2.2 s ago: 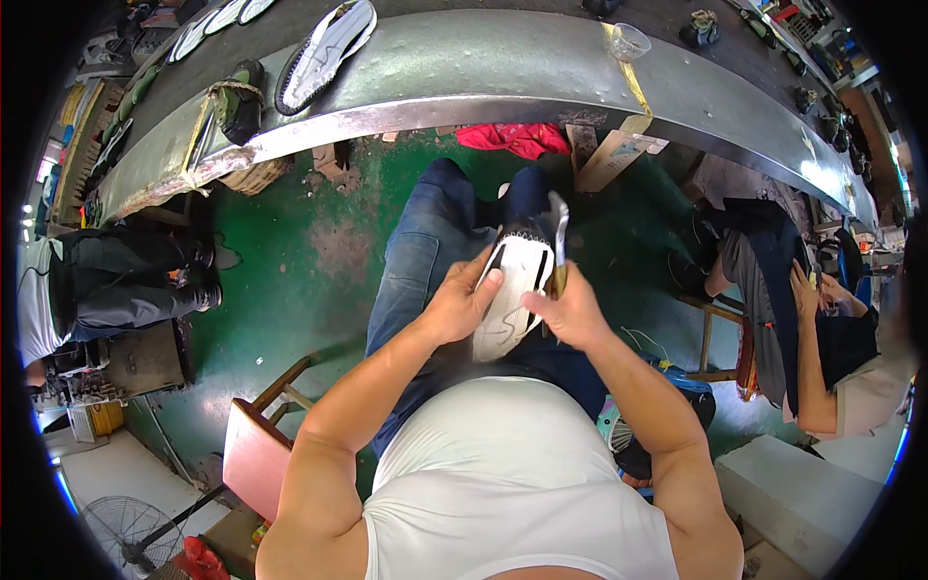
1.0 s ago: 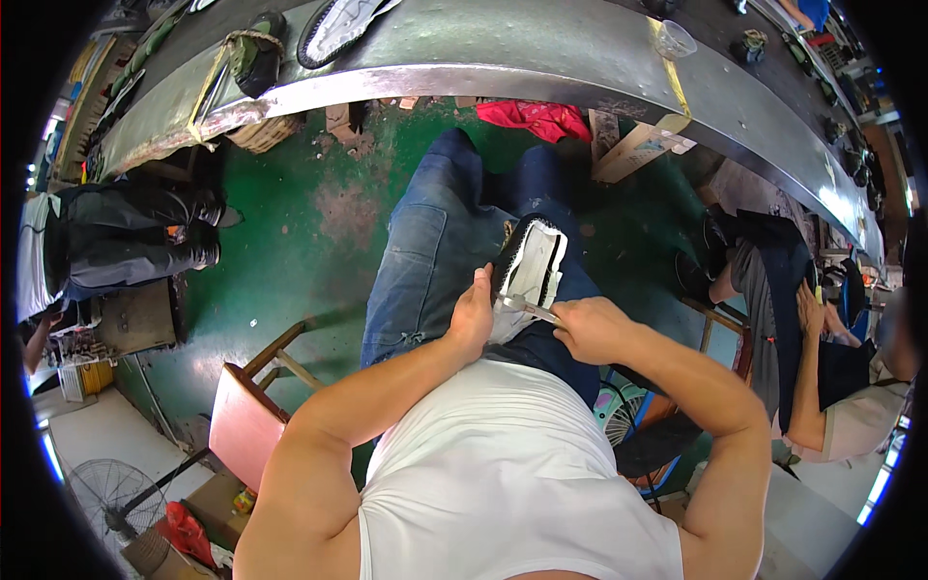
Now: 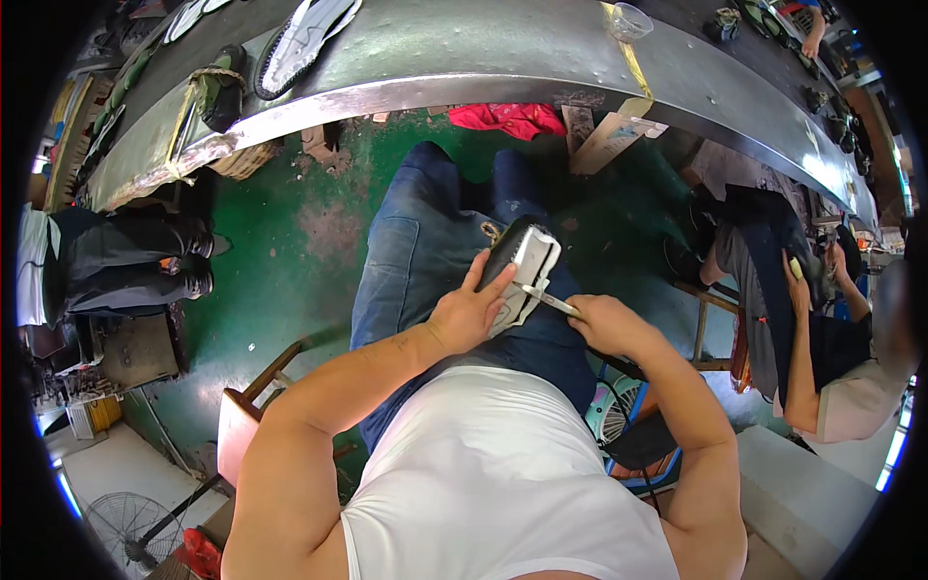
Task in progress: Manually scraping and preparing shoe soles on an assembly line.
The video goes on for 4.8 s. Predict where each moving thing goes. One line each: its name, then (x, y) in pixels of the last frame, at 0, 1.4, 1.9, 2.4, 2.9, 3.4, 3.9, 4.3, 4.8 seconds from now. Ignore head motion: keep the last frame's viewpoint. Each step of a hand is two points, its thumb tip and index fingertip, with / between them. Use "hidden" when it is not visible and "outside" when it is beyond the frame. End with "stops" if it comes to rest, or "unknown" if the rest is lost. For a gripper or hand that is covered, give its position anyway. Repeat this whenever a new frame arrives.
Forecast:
metal lasting pliers: (554, 302) (567, 308) (546, 303) (539, 298) (545, 303) (544, 253) (538, 297) (568, 283) (552, 277)
green and black shoe with white bottom: (519, 275) (506, 290) (519, 289) (508, 285) (513, 285) (512, 292) (513, 287) (488, 234) outside
left hand: (496, 304)/(509, 266) (515, 264)/(503, 247) (492, 298)/(489, 275) (501, 285)/(490, 253) (504, 289)/(516, 250) (510, 297)/(512, 258) (500, 328)/(484, 273) (459, 261)/(459, 217) outside
right hand: (571, 318)/(572, 307) (572, 341)/(570, 326) (567, 334)/(573, 319) (551, 319)/(553, 304) (546, 326)/(538, 330) (549, 275)/(553, 292) (544, 322)/(558, 324) (565, 293)/(554, 305) (560, 287)/(545, 303)

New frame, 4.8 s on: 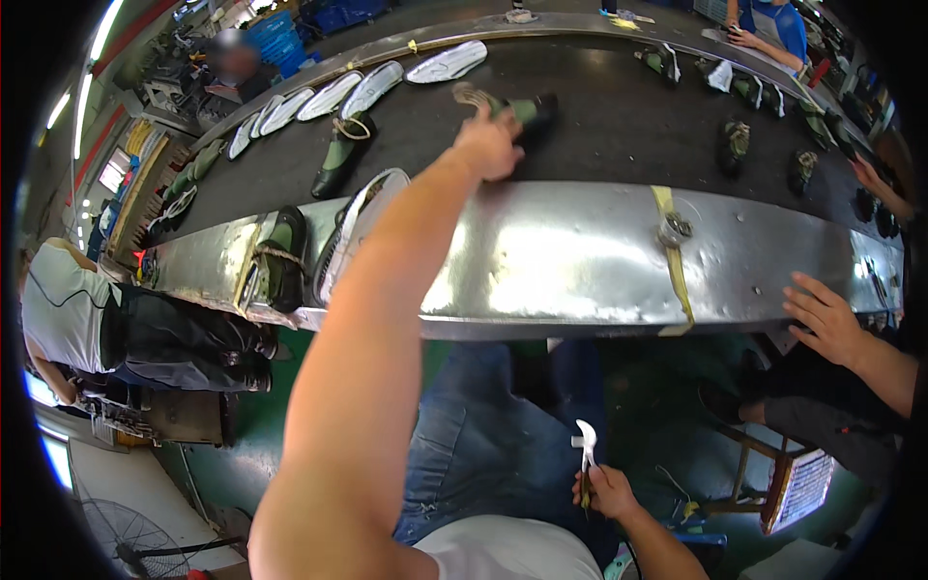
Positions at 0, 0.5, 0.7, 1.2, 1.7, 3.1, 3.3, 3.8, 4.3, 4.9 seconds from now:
metal lasting pliers: (586, 458) (584, 451) (588, 455) (583, 432) (542, 477) (493, 521) (517, 503) (567, 490) (543, 486) (535, 466)
green and black shoe with white bottom: (357, 225) (350, 238) (376, 285) (548, 505) (515, 531) (490, 538) (506, 535) (483, 484) (504, 481) (502, 477)
left hand: (517, 155)/(514, 133) (386, 192)/(366, 185) (387, 225)/(395, 226) (513, 507)/(509, 467) (500, 490)/(494, 486) (472, 516)/(446, 511) (446, 492)/(438, 473) (487, 475)/(481, 418) (506, 451)/(508, 412) (503, 444)/(510, 412)
right hand: (590, 469)/(576, 480) (590, 459)/(574, 472) (589, 469)/(578, 474) (572, 464)/(578, 455) (530, 520)/(542, 493) (495, 560)/(507, 517) (506, 541)/(526, 504) (548, 513)/(549, 500) (537, 501)/(534, 500) (540, 488)/(546, 473)

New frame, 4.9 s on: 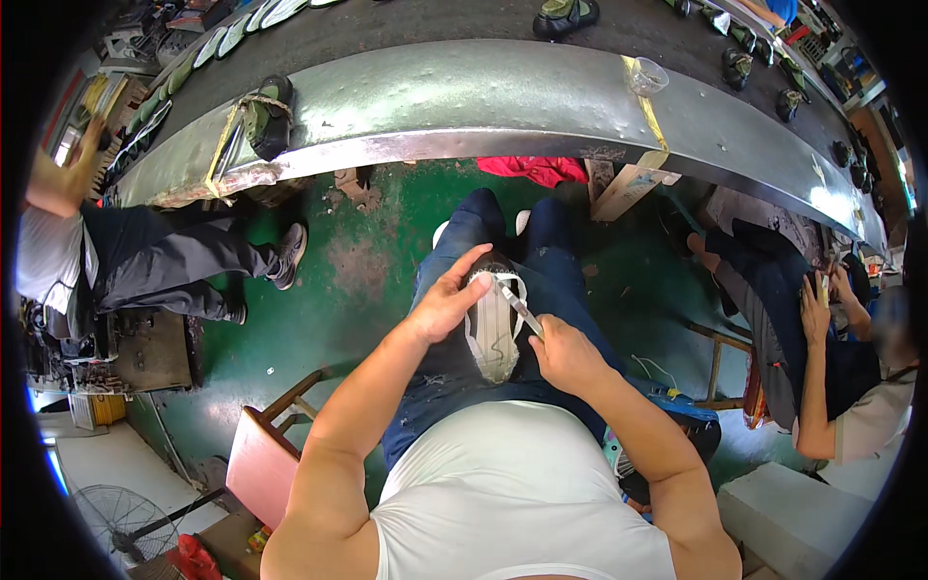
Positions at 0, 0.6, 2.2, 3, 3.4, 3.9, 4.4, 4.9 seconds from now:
metal lasting pliers: (525, 313) (558, 354) (575, 352) (539, 348) (553, 328) (574, 289) (547, 343) (594, 336)
green and black shoe with white bottom: (494, 319) (509, 387) (530, 333) (526, 321) (532, 321) (537, 323) (536, 326) (527, 301)
left hand: (492, 281)/(495, 251) (510, 427)/(503, 356) (521, 369)/(515, 321) (484, 308)/(499, 310) (505, 318)/(505, 297) (533, 341)/(539, 300) (520, 364)/(502, 322) (551, 266)/(533, 240)
right hand: (534, 338)/(537, 323) (530, 379)/(531, 345) (582, 378)/(578, 364) (556, 370)/(559, 356) (565, 354)/(570, 341) (572, 325)/(582, 332) (558, 357)/(566, 358) (586, 361)/(580, 358)

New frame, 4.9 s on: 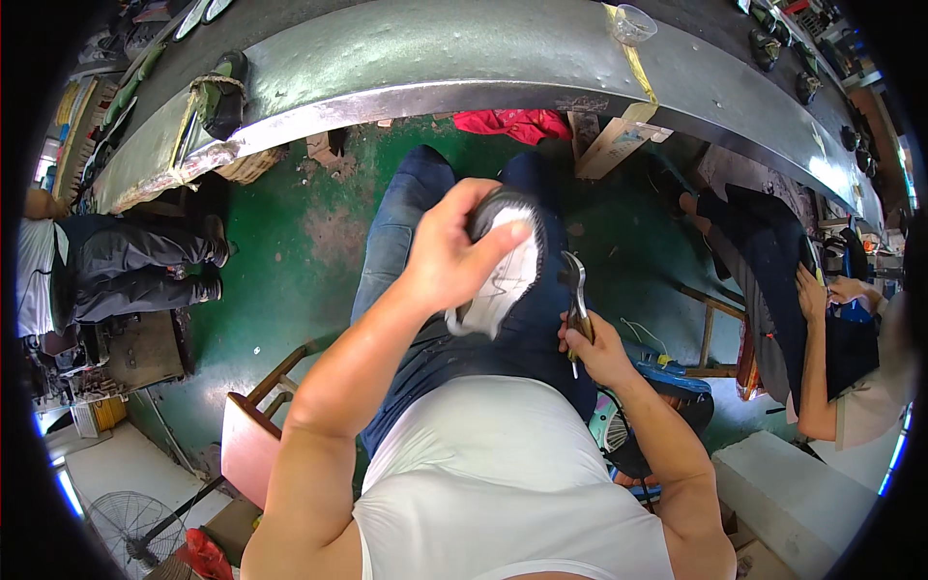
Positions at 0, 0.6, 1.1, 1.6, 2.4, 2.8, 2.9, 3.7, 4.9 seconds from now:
metal lasting pliers: (577, 302) (551, 318) (550, 310) (563, 321) (533, 308) (576, 272) (550, 272) (529, 319) (562, 302)
green and black shoe with white bottom: (497, 268) (520, 294) (520, 294) (525, 295) (513, 293) (517, 291) (520, 296) (518, 290) (462, 75)
left hand: (523, 229)/(503, 199) (498, 319)/(494, 317) (500, 302)/(494, 268) (519, 325)/(509, 257) (497, 302)/(506, 255) (511, 300)/(530, 264) (511, 305)/(531, 271) (499, 331)/(487, 274) (414, 48)/(477, 54)
right hand: (569, 329)/(563, 325) (571, 344)/(574, 334) (580, 325)/(583, 315) (581, 348)/(572, 323) (531, 339)/(533, 338) (572, 301)/(570, 315) (560, 289)/(568, 302) (542, 338)/(555, 336) (562, 312)/(557, 324)

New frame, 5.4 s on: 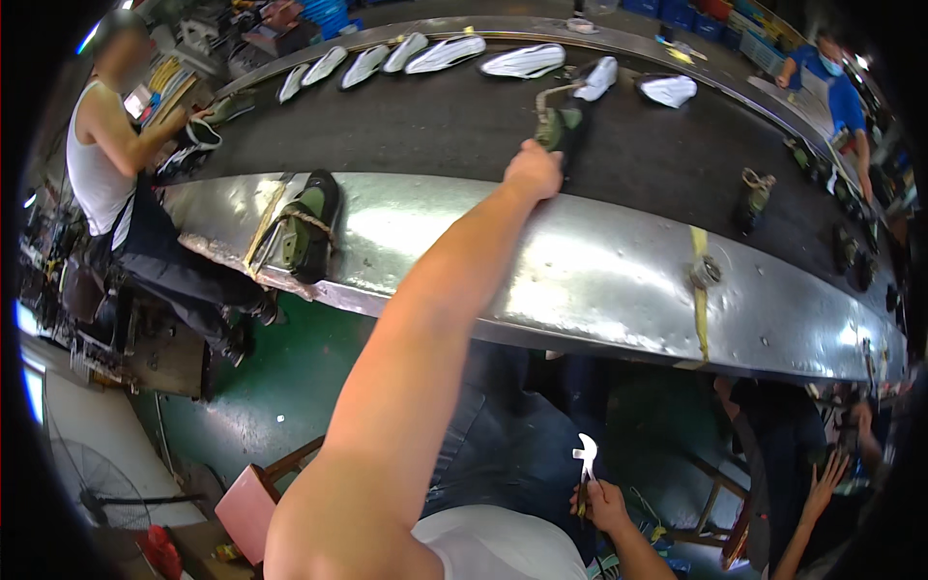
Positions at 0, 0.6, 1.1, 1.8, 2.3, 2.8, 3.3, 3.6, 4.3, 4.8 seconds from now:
metal lasting pliers: (586, 471) (592, 451) (579, 481) (586, 490) (567, 486) (554, 498) (568, 504) (558, 493) (568, 484) (565, 474)
green and black shoe with white bottom: (561, 133) (608, 150) stops
green and black shoe with white bottom: (310, 225) (310, 225) (376, 337) (514, 475) (514, 485) (517, 489) (518, 487) (518, 488) (513, 481) (514, 475)
left hand: (568, 154)/(537, 150) (367, 236)/(311, 203) (336, 344)/(323, 292) (515, 458)/(536, 416) (520, 466)/(536, 422) (522, 477)/(539, 428) (521, 479)/(538, 428) (521, 476)/(537, 427) (526, 455)/(531, 416) (537, 437)/(535, 415)
right hand: (592, 481)/(577, 493) (598, 459)/(583, 472) (583, 490)/(567, 500) (570, 508)/(572, 508) (556, 514)/(562, 509) (543, 528)/(543, 521) (559, 526)/(559, 516) (549, 521)/(554, 515) (564, 514)/(575, 493) (589, 497)/(596, 481)

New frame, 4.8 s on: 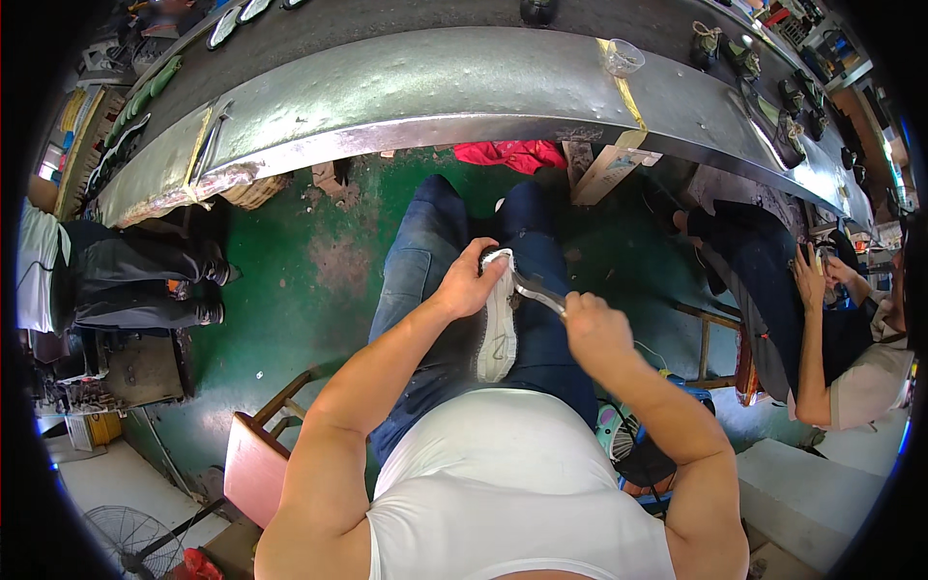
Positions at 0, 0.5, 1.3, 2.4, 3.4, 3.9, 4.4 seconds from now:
metal lasting pliers: (547, 297) (565, 327) (562, 342) (550, 283) (558, 311) (555, 292) (558, 279)
left hand: (505, 262)/(496, 244) (529, 269)/(514, 250) (532, 271)/(510, 252) (516, 327)/(488, 260) (499, 311)/(480, 263) (478, 315)/(492, 274) (501, 258)/(494, 240)
right hand: (580, 317)/(582, 298) (580, 355)/(582, 343) (587, 367)/(584, 339) (571, 304)/(570, 290) (568, 336)/(569, 315) (530, 320)/(544, 315) (540, 305)/(545, 303)

